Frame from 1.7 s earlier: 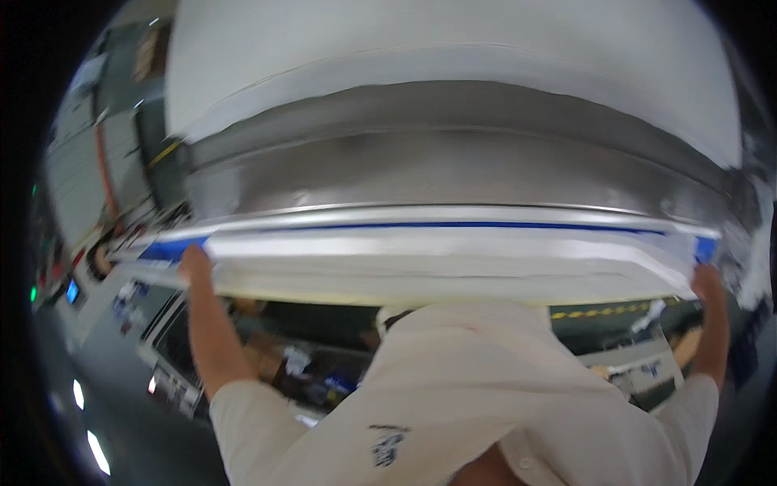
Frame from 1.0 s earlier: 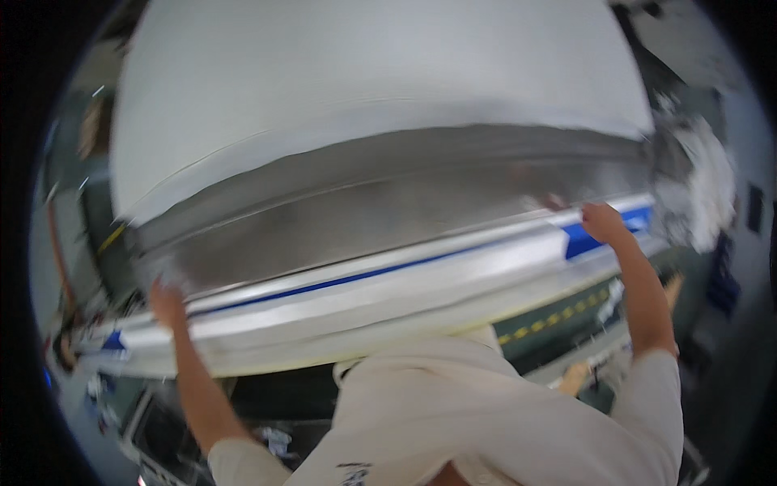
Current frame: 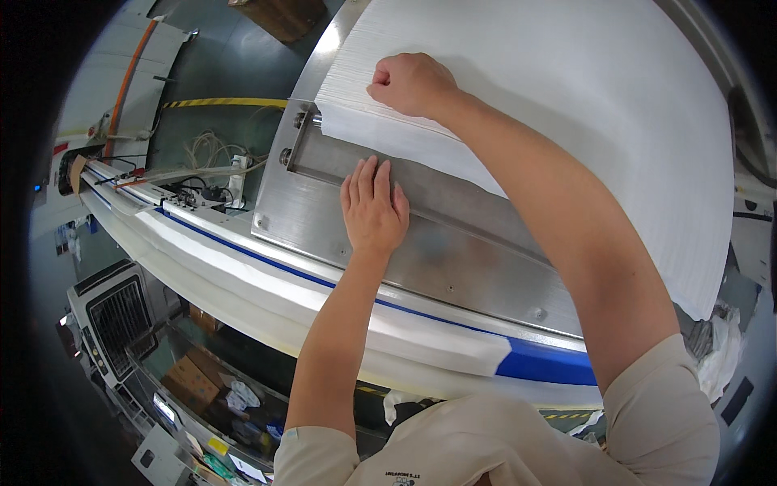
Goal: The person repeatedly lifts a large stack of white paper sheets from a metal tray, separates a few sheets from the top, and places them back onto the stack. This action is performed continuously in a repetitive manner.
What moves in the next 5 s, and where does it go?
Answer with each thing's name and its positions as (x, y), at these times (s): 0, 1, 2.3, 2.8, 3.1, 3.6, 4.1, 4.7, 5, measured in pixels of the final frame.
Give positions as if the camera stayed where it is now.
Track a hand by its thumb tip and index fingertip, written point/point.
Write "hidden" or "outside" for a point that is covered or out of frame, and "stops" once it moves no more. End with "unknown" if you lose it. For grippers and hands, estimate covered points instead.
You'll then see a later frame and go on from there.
long bundle of folded white paper sheets: (505, 180) (539, 205) (608, 259) (599, 310) (549, 370) (509, 366) (531, 364) (507, 357) (504, 359)
right hand: (378, 89)/(386, 88) (413, 130)/(422, 135) (695, 327)/(696, 319) (699, 371)/(700, 361) (669, 391)/(668, 387) (658, 393)/(657, 393) (652, 404)/(655, 400) (655, 395)/(656, 392) (659, 394)/(659, 390)

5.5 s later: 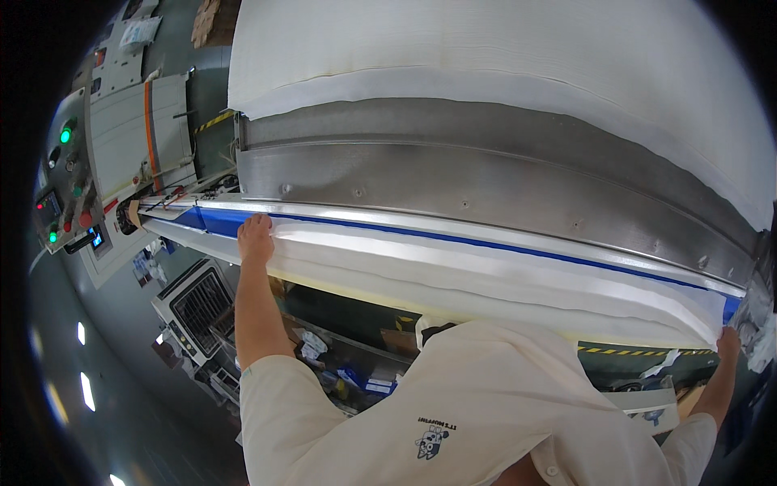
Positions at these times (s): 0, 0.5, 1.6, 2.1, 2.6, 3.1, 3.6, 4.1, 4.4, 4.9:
long bundle of folded white paper sheets: (504, 275) (510, 278) (443, 245) (324, 299) (226, 295) (213, 299) (116, 346) stops
left hand: (265, 232)/(268, 224) (253, 234)/(251, 231) (275, 201)/(269, 190) (379, 224)/(377, 200) (416, 281)/(426, 271) (368, 237)/(364, 218) (357, 240)/(354, 241) stops
right hand: (724, 336)/(725, 330) (720, 334)/(723, 325) (646, 294)/(653, 276) (528, 289)/(539, 279) (447, 245)/(435, 244) (450, 245)/(442, 260) (531, 285)/(540, 291) (528, 279)/(536, 282) (525, 278)/(533, 278) (523, 278)/(530, 277)

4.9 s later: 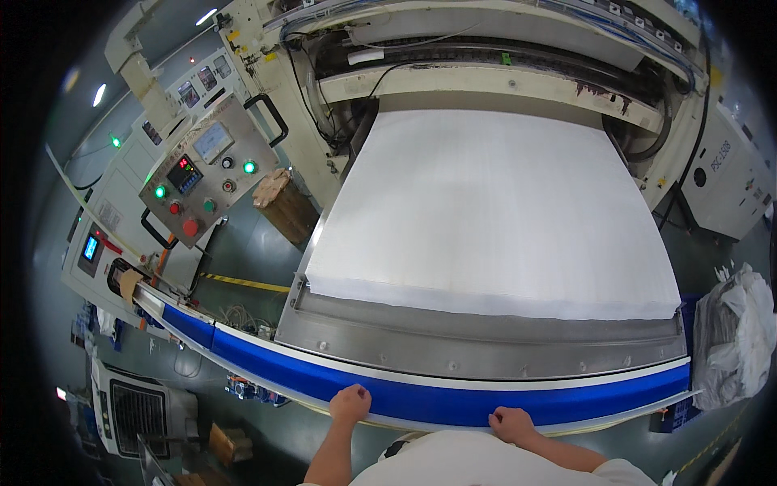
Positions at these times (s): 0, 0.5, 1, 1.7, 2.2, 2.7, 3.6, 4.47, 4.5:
long bundle of folded white paper sheets: hidden hidden hidden hidden hidden (400, 297) (378, 293) stops
left hand: (365, 393)/(362, 394) (366, 393)/(363, 394) (367, 392)/(363, 394) (368, 395)/(365, 397) (365, 369)/(360, 367) (358, 320)/(350, 308) (323, 288)/(318, 272) stops
right hand: (492, 417)/(497, 420) (492, 417)/(497, 420) (493, 417)/(498, 419) (495, 419)/(499, 422) (481, 402)/(483, 402) (356, 277)/(360, 278) (338, 267)/(343, 266) stops

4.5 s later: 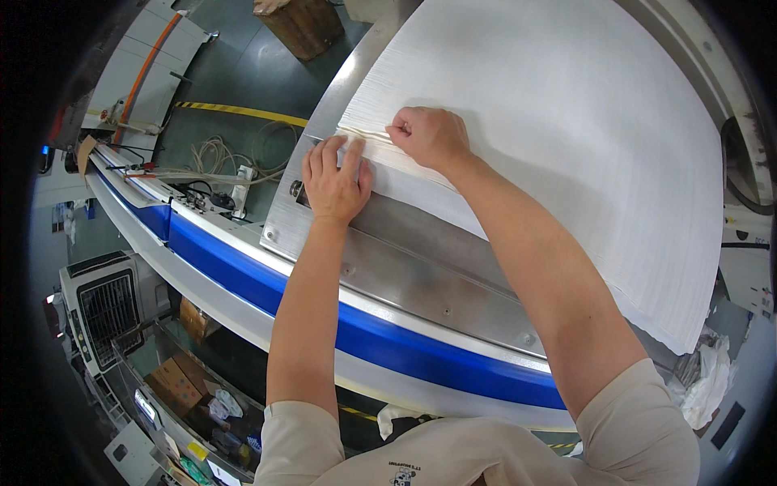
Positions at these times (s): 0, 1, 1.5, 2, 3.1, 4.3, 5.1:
long bundle of folded white paper sheets: (461, 204) (578, 288) (600, 307) (604, 306) (489, 387) (319, 327) (319, 327)
left hand: (362, 162)/(360, 140) (318, 162)/(322, 156) (279, 149)/(278, 143) (286, 150)/(297, 141) (241, 266)/(234, 260) (386, 220)/(384, 200) (360, 171)/(350, 142)
right hand: (395, 129)/(403, 127) (650, 310)/(643, 321) (676, 345)/(675, 347) (687, 367)/(685, 359) (639, 426)/(640, 423) (506, 234)/(508, 233) (394, 129)/(396, 129)

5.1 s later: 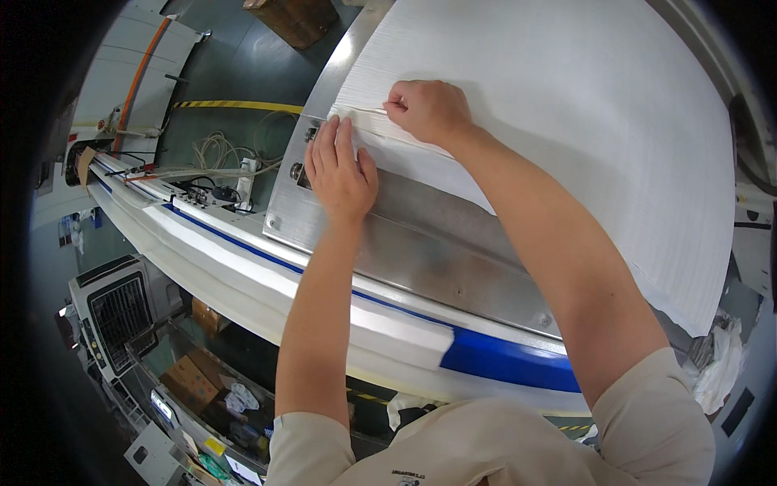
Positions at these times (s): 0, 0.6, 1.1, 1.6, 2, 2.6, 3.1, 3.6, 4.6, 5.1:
long bundle of folded white paper sheets: (474, 188) (472, 186) (472, 185) (473, 187) (477, 188) (484, 192) (484, 193) (507, 215) (510, 211) (503, 207)
left hand: (363, 150)/(350, 121) (355, 144)/(351, 117) (357, 145)/(353, 122) (356, 143)/(355, 118) (356, 143)/(355, 124) (356, 150)/(353, 128) (355, 151)/(356, 131) (337, 171)/(342, 139) (343, 162)/(354, 137) (345, 162)/(357, 139)
right hand: (395, 105)/(398, 106) (397, 103)/(399, 106) (396, 103)/(401, 102) (395, 104)/(399, 104) (393, 108)/(401, 105) (394, 109)/(400, 108) (393, 113)/(402, 111) (517, 213)/(525, 212) (518, 220)/(527, 212) (461, 177)/(468, 171)

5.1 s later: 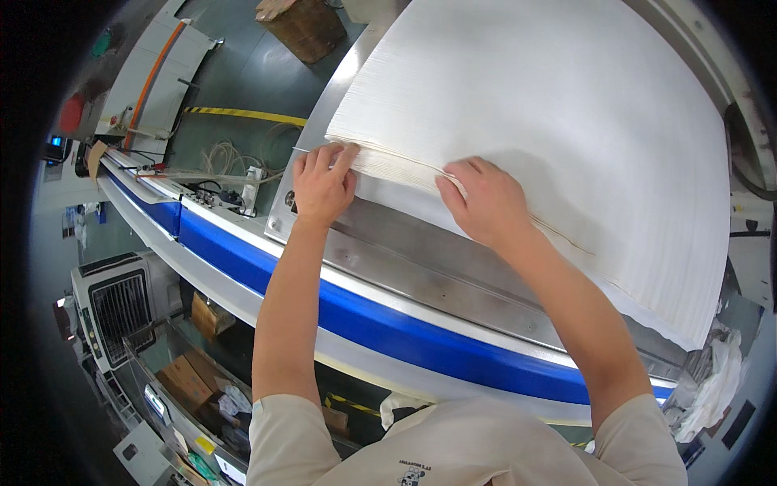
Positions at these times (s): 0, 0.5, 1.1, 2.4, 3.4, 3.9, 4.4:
long bundle of folded white paper sheets: (486, 213) (466, 217) (471, 220) (564, 270) (600, 293) (604, 354) (531, 387)
left hand: (344, 170)/(355, 148) (345, 186)/(351, 167) (341, 186)/(345, 152) (327, 178)/(347, 150) (297, 150)/(298, 145) (225, 209)/(239, 199) (262, 289)/(258, 287)
right hand: (445, 183)/(452, 179) (381, 132)/(394, 129) (399, 158)/(406, 155) (634, 291)/(630, 304) (690, 359)/(689, 351) (693, 393)/(692, 385) (657, 413)/(656, 415)

